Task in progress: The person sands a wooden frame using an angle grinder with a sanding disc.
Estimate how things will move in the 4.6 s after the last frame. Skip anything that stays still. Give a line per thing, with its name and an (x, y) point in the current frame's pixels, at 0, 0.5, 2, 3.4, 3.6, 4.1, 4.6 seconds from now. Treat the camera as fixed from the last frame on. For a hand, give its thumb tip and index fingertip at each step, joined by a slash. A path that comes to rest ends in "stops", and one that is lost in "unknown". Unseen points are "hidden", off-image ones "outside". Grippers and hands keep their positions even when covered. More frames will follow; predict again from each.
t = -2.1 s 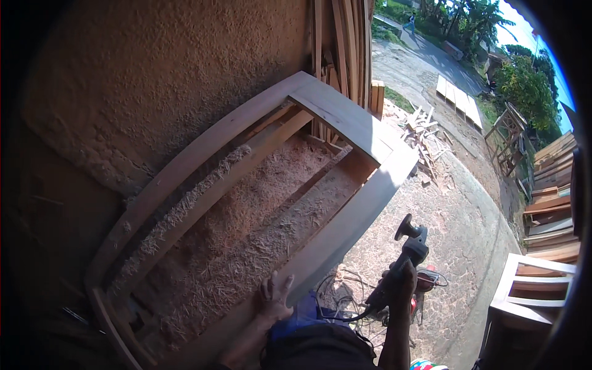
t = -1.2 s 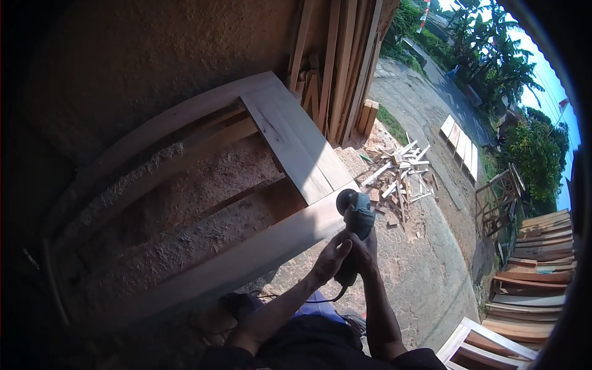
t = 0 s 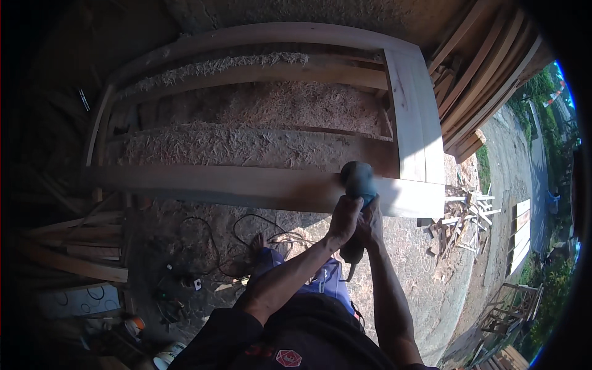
teal angle grinder with sanding disc: (358, 203) (238, 201) (436, 222) (309, 215) (347, 218) (420, 219) (420, 233)
left hand: (358, 200)/(358, 202) (232, 199)/(244, 196) (438, 216)/(432, 220) (301, 210)/(311, 212) (339, 213)/(345, 215) (421, 213)/(421, 217) (421, 228)/(420, 229)
right hand: (350, 204)/(367, 196) (233, 199)/(251, 192) (429, 216)/(438, 214) (305, 216)/(323, 211) (345, 219)/(360, 214) (416, 217)/(425, 217) (417, 230)/(427, 227)

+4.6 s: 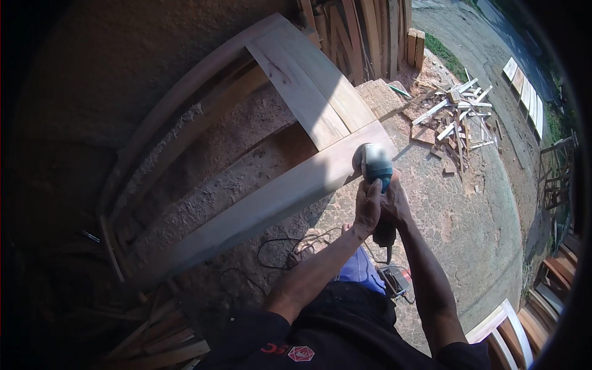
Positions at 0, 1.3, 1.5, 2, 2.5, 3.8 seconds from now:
teal angle grinder with sanding disc: (379, 185) (287, 243) (331, 222) (401, 178) (282, 234) (241, 251)
left hand: (376, 180)/(380, 180) (280, 243)/(292, 237) (325, 220)/(332, 217) (397, 170)/(397, 176) (275, 236)/(284, 231) (235, 253)/(246, 244)
right hand: (370, 187)/(385, 173) (279, 250)/(297, 235) (323, 227)/(341, 212) (391, 176)/(403, 167) (274, 240)/(288, 221) (233, 256)/(247, 241)

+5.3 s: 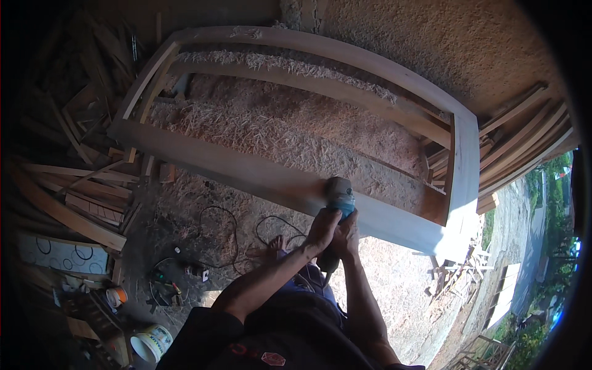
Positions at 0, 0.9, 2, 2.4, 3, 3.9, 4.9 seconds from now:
teal angle grinder with sanding disc: (339, 216) (222, 169) (336, 225) (296, 219) (178, 172) (333, 244) (182, 185)
left hand: (338, 213)/(336, 214) (215, 163)/(225, 167) (335, 215)/(336, 219) (294, 213)/(298, 216) (172, 168)/(190, 169) (334, 236)/(335, 240) (178, 184)/(195, 188)
right hand: (332, 217)/(348, 209) (212, 168)/(234, 161) (326, 216)/(347, 220) (286, 213)/(308, 215) (182, 175)/(195, 168) (325, 237)/(343, 242) (178, 185)/(197, 186)

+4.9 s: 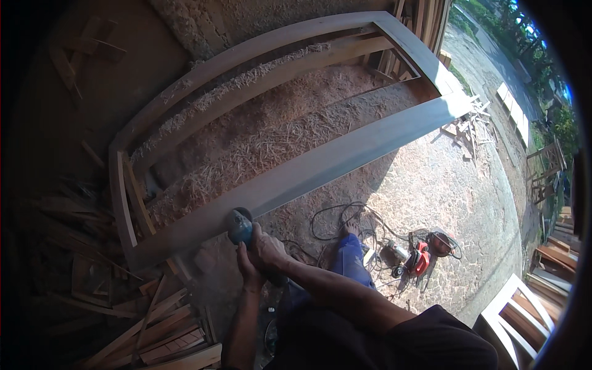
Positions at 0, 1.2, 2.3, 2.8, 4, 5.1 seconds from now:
teal angle grinder with sanding disc: (246, 240) (244, 238) (433, 147) (383, 157) (394, 146) (345, 197)
left hand: (242, 243)/(257, 234) (235, 240)/(248, 233) (432, 138)/(430, 144) (380, 155)/(379, 158) (389, 145)/(390, 150) (271, 213)/(251, 196)
right hand: (245, 243)/(259, 230) (240, 240)/(253, 227) (428, 142)/(434, 140) (376, 159)/(386, 150) (388, 146)/(397, 142) (340, 188)/(347, 181)

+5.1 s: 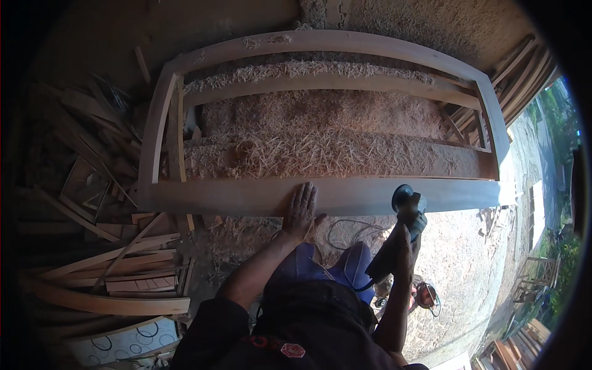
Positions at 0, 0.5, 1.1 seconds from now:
teal angle grinder with sanding disc: (401, 235) (366, 216) (311, 205)
left hand: (323, 215)/(311, 189) (297, 206)/(298, 200) (312, 198)/(318, 206)
right hand: (404, 227)/(406, 221) (362, 208)/(373, 202) (300, 205)/(322, 193)

